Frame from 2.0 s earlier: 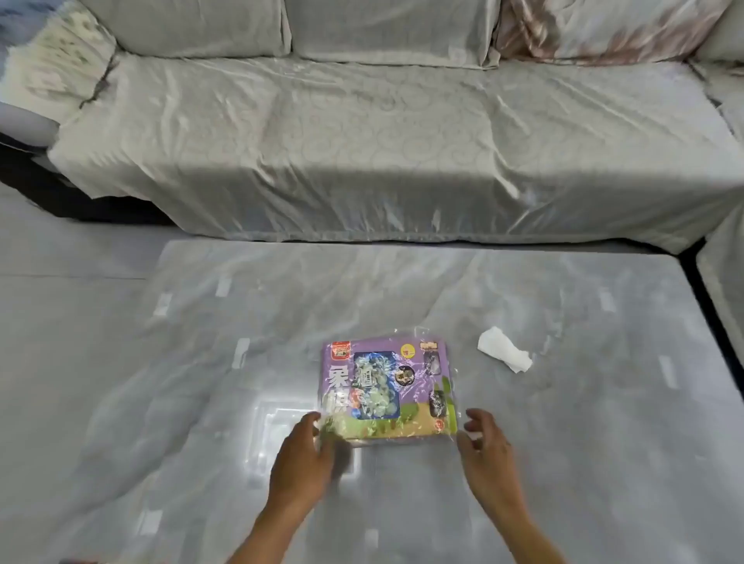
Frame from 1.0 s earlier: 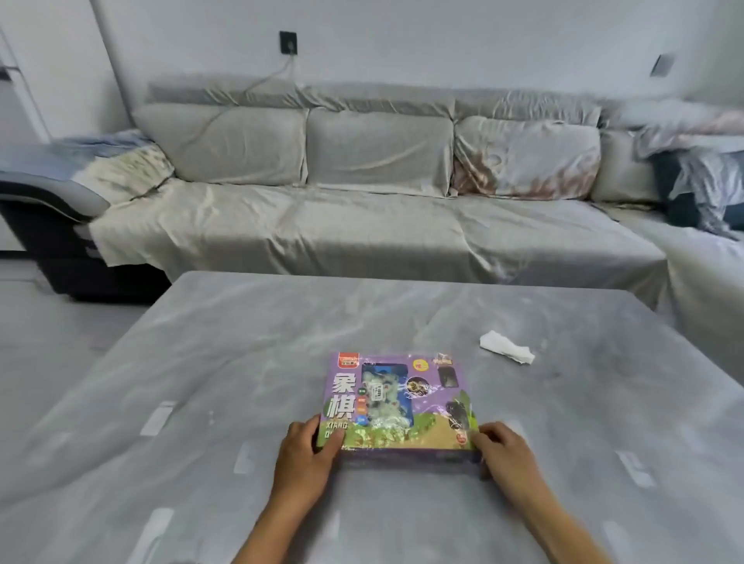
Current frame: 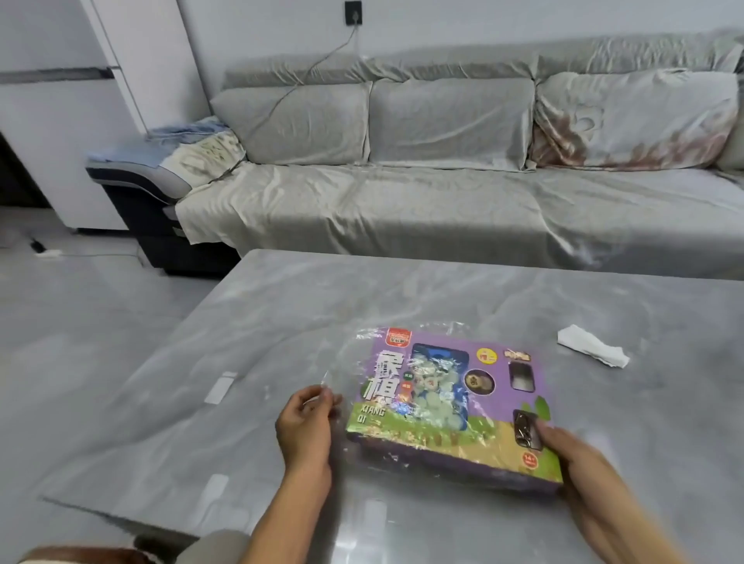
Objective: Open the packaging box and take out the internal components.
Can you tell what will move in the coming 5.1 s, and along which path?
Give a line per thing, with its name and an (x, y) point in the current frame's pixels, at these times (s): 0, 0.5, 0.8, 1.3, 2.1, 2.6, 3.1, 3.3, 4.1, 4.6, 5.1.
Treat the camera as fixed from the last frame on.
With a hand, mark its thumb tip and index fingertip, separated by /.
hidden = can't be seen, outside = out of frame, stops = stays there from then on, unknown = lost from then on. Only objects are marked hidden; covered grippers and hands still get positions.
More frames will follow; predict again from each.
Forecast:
purple xiangqi cardboard box: (456, 407) (474, 408) (471, 412) (468, 411) (483, 412) (475, 415) (476, 417) (484, 421) (432, 388) (431, 367) (431, 366)
clear plastic bag: (424, 398) (289, 369) (244, 357) (257, 363) stops
blue plastic case of chess pieces: (437, 387) (454, 387) (449, 390) (456, 393) (462, 402) (462, 402) (462, 402) (469, 407) (558, 409) (554, 396) (552, 387)
clear plastic tray: hidden hidden hidden hidden hidden hidden hidden hidden (581, 415) (577, 404) (575, 396)
metal wire puzzle rings: (527, 430) (540, 429) (534, 429) (539, 435) (547, 437) (547, 437) (547, 437) hidden hidden hidden hidden
folded white chessboard sheet: hidden hidden hidden hidden hidden hidden hidden (522, 391) (580, 401) (572, 392) (571, 383)
left hand: (327, 389)/(328, 390) (217, 396)/(213, 385) (230, 409)/(235, 397) (275, 400)/(248, 366) (428, 447)/(420, 419) (432, 479)/(434, 429) (423, 472)/(430, 430) (422, 467)/(431, 431) (387, 450)/(401, 417) (405, 395)/(415, 370) (406, 394)/(415, 370)
right hand: (531, 424)/(512, 424) (544, 423)/(529, 425) (538, 421)/(528, 429) (545, 429)/(540, 432) (576, 413)/(575, 399) (545, 425)/(558, 426) (542, 431)/(559, 427) (583, 431)/(606, 425) (605, 446)/(604, 432) (585, 452)/(580, 419) (577, 432)/(574, 416)

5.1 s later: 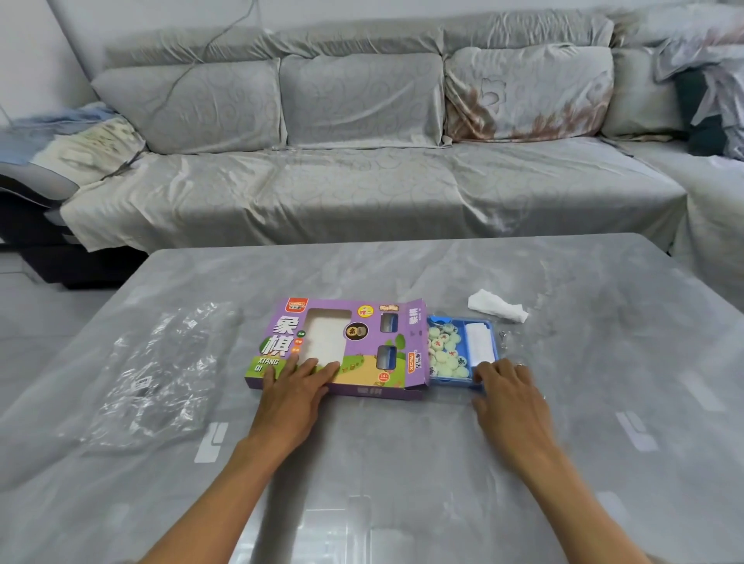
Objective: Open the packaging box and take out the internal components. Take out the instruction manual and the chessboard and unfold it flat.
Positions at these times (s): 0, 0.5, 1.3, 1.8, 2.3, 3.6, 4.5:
purple xiangqi cardboard box: (342, 348) (331, 311) (301, 265) stops
blue plastic case of chess pieces: (455, 350) (477, 347) (417, 353) (395, 395) stops
clear plastic tray: (479, 355) (489, 356) (426, 360) (407, 404) stops
metal wire puzzle rings: hidden hidden hidden hidden (477, 423) (351, 422) (351, 410)
folded white chessboard sheet: (479, 343) (518, 348) (458, 350) (439, 389) (435, 380) stops
left hand: (325, 379)/(333, 353) (318, 338)/(326, 319) (303, 295)/(296, 271) (359, 430)/(353, 392) (373, 447)/(350, 403) (335, 391)/(375, 399) (353, 405)/(373, 395)
right hand: (480, 388)/(478, 374) (516, 387)/(512, 380) (443, 393)/(445, 379) (437, 434)/(439, 422) (477, 416)/(470, 422) (461, 374)/(465, 394) (465, 367)/(456, 365)

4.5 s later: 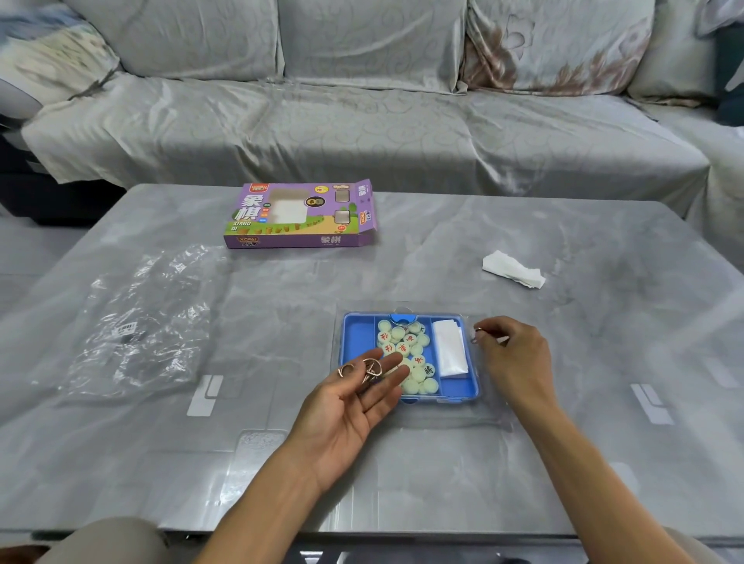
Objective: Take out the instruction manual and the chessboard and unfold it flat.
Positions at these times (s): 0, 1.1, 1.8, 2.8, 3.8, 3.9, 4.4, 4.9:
clear plastic bag: (142, 321) (142, 321) (142, 321) (134, 290) (149, 235) stops
crumpled white tissue: (513, 270) (513, 270) (513, 270) (513, 270) (513, 270) (513, 270) (513, 270) (468, 255)
metal wire puzzle rings: (364, 371) (337, 377) hidden (245, 266) stops
left hand: (365, 366)/(385, 356) (333, 348)/(349, 335) (253, 259)/(255, 272) (197, 319)/(191, 294) (386, 403)/(384, 350) (387, 398)/(385, 355) (396, 391)/(383, 357) (381, 350)/(367, 321)
right hand: (484, 331)/(474, 329) (397, 366)/(398, 359) (409, 370)/(400, 369) (397, 404)/(383, 394) (432, 385)/(431, 361) (444, 379)/(443, 355) (485, 302)/(490, 287) (488, 294)/(472, 275)

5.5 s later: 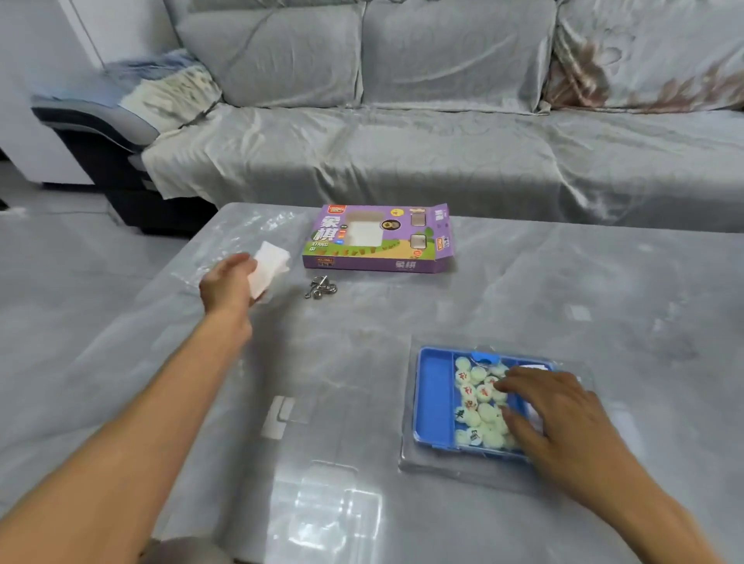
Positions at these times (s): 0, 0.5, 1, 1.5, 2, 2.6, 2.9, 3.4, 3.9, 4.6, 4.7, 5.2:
crumpled white tissue: (267, 267) (254, 283) stops
blue plastic case of chess pieces: (482, 404) (482, 404) (485, 404) (488, 403) (493, 405) (499, 394) (503, 388) (598, 354) (588, 370) (562, 379) (557, 380) (555, 382)
clear plastic tray: (502, 416) (502, 416) (512, 417) (511, 414) (514, 413) (529, 436) (531, 431) (498, 414) stops
white instruction leaflet: hidden hidden hidden hidden hidden hidden hidden (524, 392) (511, 385) (322, 324) (297, 318) (282, 321)
folded white chessboard sheet: (535, 378) hidden hidden hidden (545, 418) (557, 401) (563, 397) (618, 408) (604, 413) (586, 428) (580, 428) (579, 430)
left hand: (259, 266)/(253, 255) (445, 419)/(422, 348) (498, 481)/(449, 362) (494, 467)/(433, 354) (495, 467)/(433, 350) (498, 470)/(434, 345) (503, 470)/(439, 342) (475, 405)/(465, 360) (528, 403)/(504, 371) (303, 338)/(316, 329) (275, 334)/(289, 318) (271, 333)/(255, 318)
right hand: (507, 408)/(495, 385) (474, 384)/(483, 353) (449, 388)/(478, 362) (445, 378)/(485, 354) (442, 376)/(485, 351) (485, 354)/(500, 343) (504, 336)/(502, 336) (624, 357)/(609, 365) (628, 367)/(621, 377) (600, 362)/(587, 367) (596, 363)/(584, 367) (594, 364)/(583, 366)

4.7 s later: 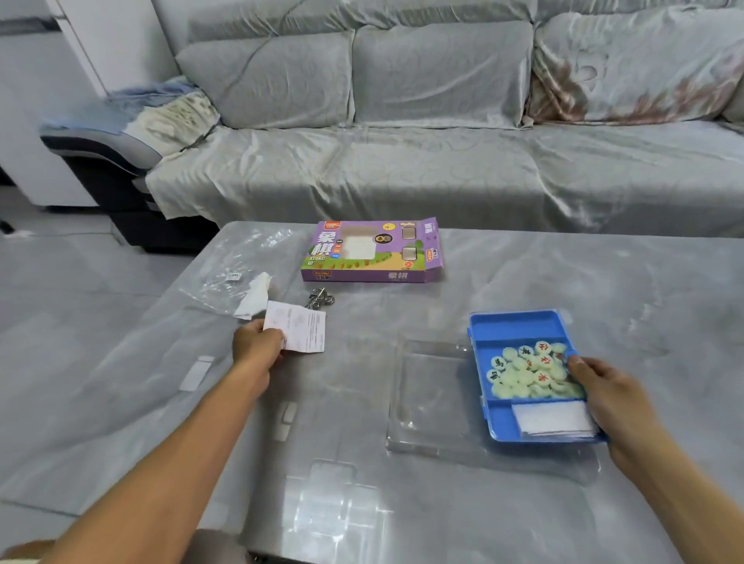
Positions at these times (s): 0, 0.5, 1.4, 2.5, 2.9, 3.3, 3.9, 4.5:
blue plastic case of chess pieces: (534, 376) (532, 378) (527, 380) (396, 341) (424, 360) (428, 360) (450, 381) (463, 407)
clear plastic tray: (471, 408) (471, 408) (471, 408) (502, 414) (567, 311) (515, 255) stops
folded white chessboard sheet: (555, 419) (554, 420) (551, 420) (388, 372) (399, 389) (402, 386) (412, 400) (416, 405)
left hand: (275, 343)/(287, 327) (271, 342)/(255, 329) (290, 336)/(278, 322) (373, 350)/(362, 333) (391, 348)/(392, 332) (392, 340)/(396, 321) (435, 391)/(434, 350) (442, 413)/(448, 370)
right hand: (566, 358)/(557, 363) (565, 360)/(556, 362) (560, 357)/(552, 364) (495, 470)/(490, 453) (559, 327)/(549, 329) (520, 278)/(505, 271) (472, 370)/(467, 363) (466, 473)/(476, 454)

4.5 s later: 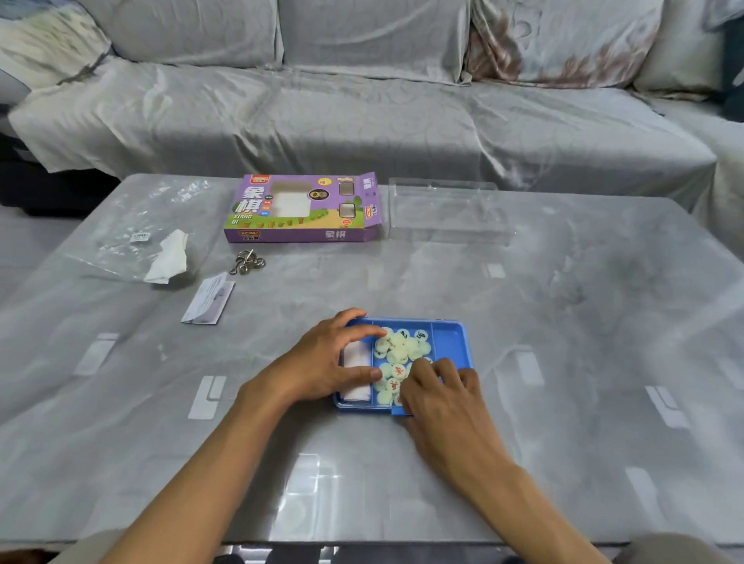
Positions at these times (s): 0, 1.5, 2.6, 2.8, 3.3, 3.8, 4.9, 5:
blue plastic case of chess pieces: (403, 364) (426, 378) (543, 358) (545, 357) (549, 351) (595, 339) (616, 337) (616, 337)
folded white chessboard sheet: (356, 366) (376, 380) (499, 356) (501, 356) (498, 348) (542, 336) (460, 351) (459, 351)
left hand: (382, 373)/(388, 328) (358, 358)/(364, 329) (365, 399)/(381, 363) (369, 395)/(380, 366) (379, 393)/(380, 363) (379, 389)/(380, 358) (443, 377)/(445, 349) (443, 368)/(444, 349)
right hand: (407, 428)/(416, 409) (435, 413)/(428, 398) (570, 383)/(565, 378) (520, 355)/(526, 352) (503, 353)/(514, 370) (570, 342)/(561, 346) (474, 315)/(441, 352) (470, 319)/(440, 351)

